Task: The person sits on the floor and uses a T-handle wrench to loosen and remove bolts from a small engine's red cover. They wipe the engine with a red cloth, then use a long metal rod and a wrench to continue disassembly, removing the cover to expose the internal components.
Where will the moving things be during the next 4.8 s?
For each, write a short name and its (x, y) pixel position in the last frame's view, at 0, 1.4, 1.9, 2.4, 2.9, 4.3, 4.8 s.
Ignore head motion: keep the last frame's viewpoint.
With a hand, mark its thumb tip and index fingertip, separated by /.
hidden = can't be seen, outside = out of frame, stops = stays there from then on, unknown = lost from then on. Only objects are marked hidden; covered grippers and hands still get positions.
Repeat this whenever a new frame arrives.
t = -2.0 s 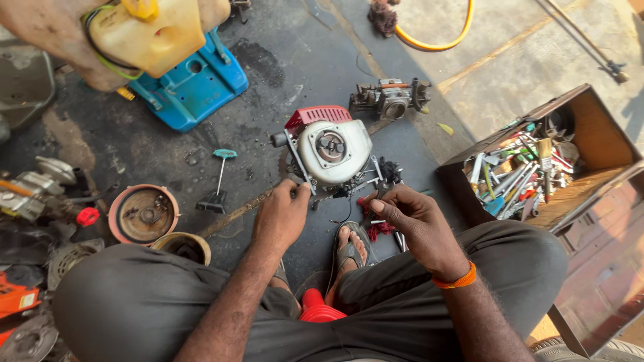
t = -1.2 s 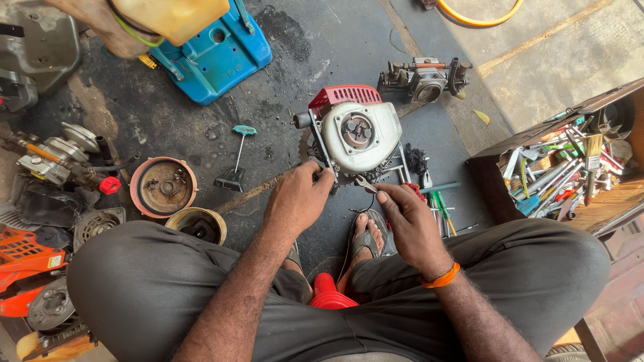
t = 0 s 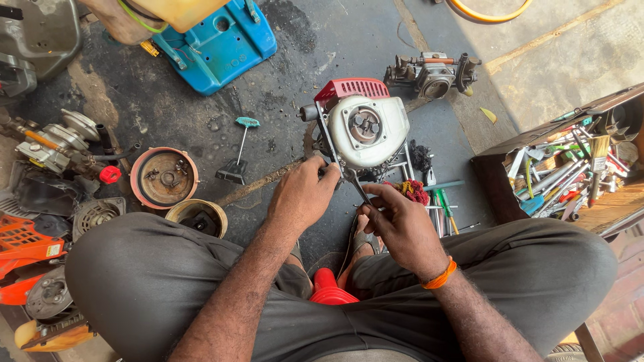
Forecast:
small engine with silver housing and red cover: (363, 127) (363, 128) (360, 128) (362, 129) (358, 129) (350, 129) (352, 133)
open-ended steel spanner: (366, 201) (347, 183) (346, 182) (348, 182) (346, 184) (357, 192) (352, 197)
left hand: (334, 166)/(325, 172) (338, 154)/(332, 187) (337, 156)/(329, 189) (334, 147)/(330, 187) (332, 145)/(330, 190) (332, 157)/(326, 200) (336, 167)/(327, 208)
right hand: (367, 210)/(364, 188) (344, 190)/(351, 189) (344, 192)/(351, 191) (346, 191)/(353, 192) (342, 195)/(349, 193) (357, 206)/(357, 193) (352, 218)/(355, 195)

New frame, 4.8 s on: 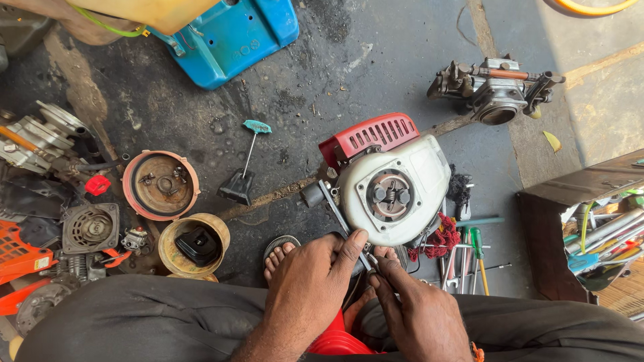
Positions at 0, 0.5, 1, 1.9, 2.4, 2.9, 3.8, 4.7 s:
small engine with silver housing and red cover: (387, 187) (386, 185) (386, 174) (386, 174) (386, 174) (389, 170) (387, 176) (386, 171)
open-ended steel spanner: (376, 265) (357, 269) (338, 273) stops
long steel T-handle socket wrench: (451, 261) (451, 261) (451, 261) (447, 246) (575, 347) outside outside outside
red cloth rag: (439, 238) (439, 238) (452, 241) (433, 265) stops
left hand: (362, 235)/(344, 273) (355, 228)/(332, 248) (309, 204)/(305, 205) (317, 192)/(306, 195) (321, 158)/(308, 168) (363, 188)/(376, 200) (373, 179)/(383, 215) (369, 173)/(383, 208)
right hand: (372, 281)/(378, 248) (380, 264)/(384, 262) (405, 216)/(409, 216) (453, 232)/(465, 234) outside/(625, 298) outside outside outside/(639, 192)

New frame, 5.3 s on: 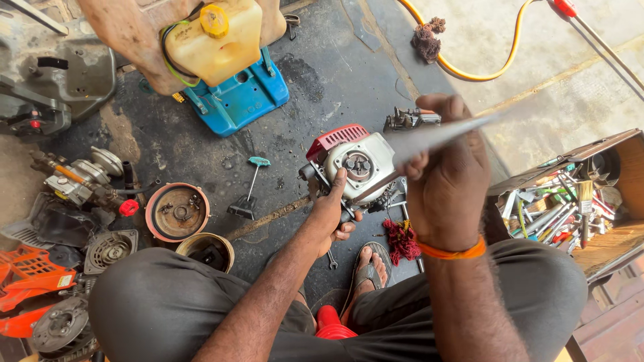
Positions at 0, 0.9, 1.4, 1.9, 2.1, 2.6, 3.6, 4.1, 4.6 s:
long steel T-handle socket wrench: (418, 161) (445, 188) (442, 169) (449, 150) (447, 165) (442, 150) (524, 182) (526, 189) (501, 171)
left hand: (341, 170)/(356, 199) (343, 173)/(357, 202) (344, 173)/(358, 204) (344, 173)/(359, 201) (343, 172)/(357, 202) (344, 174)/(355, 204) (352, 208)/(335, 203) (309, 215)/(303, 216) (365, 217)/(335, 149)
right hand: (469, 125)/(434, 112) (506, 135)/(443, 125) (501, 155)/(480, 119) (498, 144)/(477, 118) (508, 150)/(475, 119) (495, 121)/(433, 119) (607, 145)/(530, 154) outside/(560, 166) (618, 138)/(546, 170)

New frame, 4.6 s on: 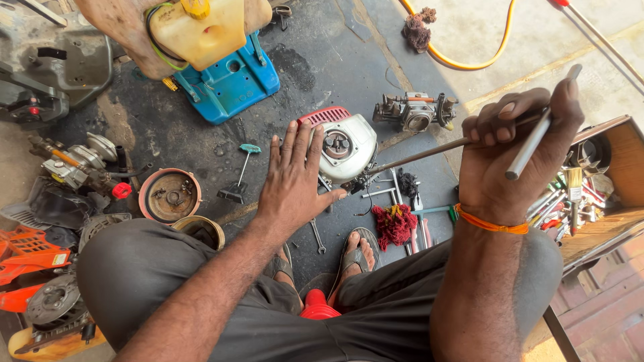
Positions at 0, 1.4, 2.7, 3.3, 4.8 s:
long steel T-handle socket wrench: (468, 141) (440, 127) (437, 133) (441, 133) (430, 72)
left hand: (346, 196)/(316, 128) (332, 196)/(323, 131) (334, 194)/(323, 132) (336, 195)/(324, 131) (349, 207)/(312, 128)
right hand: (574, 102)/(509, 138) (506, 77)/(497, 38) (483, 91)/(516, 64) (480, 87)/(428, 97) outside/(480, 45)

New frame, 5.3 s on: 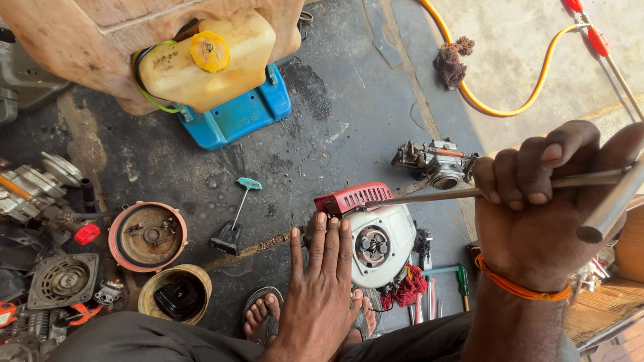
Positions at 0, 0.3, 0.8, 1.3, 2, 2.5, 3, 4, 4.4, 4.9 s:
long steel T-handle socket wrench: (483, 191) (469, 193) (494, 207) (508, 289) (510, 271) (508, 288) (506, 261) (494, 260) (506, 257) (498, 253)
left hand: (364, 298)/(342, 223) (365, 301)/(342, 224) (349, 285)/(342, 219) (332, 283)/(341, 213) (343, 280)/(344, 213) (341, 276)/(343, 210) stops
right hand: outside/(546, 182) (619, 147)/(534, 164) (610, 142)/(596, 130) (551, 163)/(529, 141) (591, 143)/(537, 114) (507, 181)/(573, 141) (579, 207)/(630, 174) (593, 184)/(551, 150) (595, 202)/(571, 146) (565, 201)/(600, 165)

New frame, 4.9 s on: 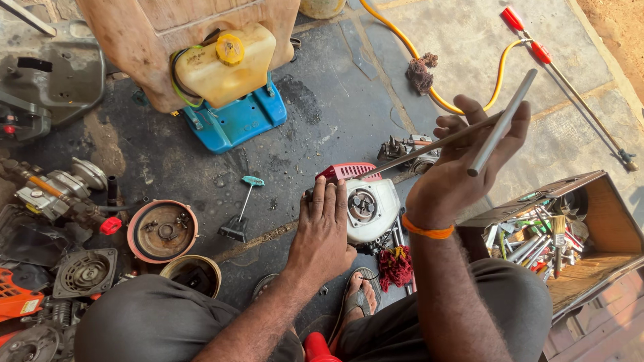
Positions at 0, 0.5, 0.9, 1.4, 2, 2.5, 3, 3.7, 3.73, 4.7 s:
long steel T-handle socket wrench: (438, 144) (432, 134) (446, 144) (443, 145) (511, 174) (417, 259) (410, 270) stops
right hand: (492, 127)/(516, 105) (495, 86)/(464, 68) (515, 124)/(506, 102) (513, 116)/(472, 96) (593, 119)/(536, 124) (405, 223)/(413, 240) (349, 166)/(367, 165) (422, 189)/(412, 195) (416, 203)/(403, 207) (387, 194)/(382, 186)

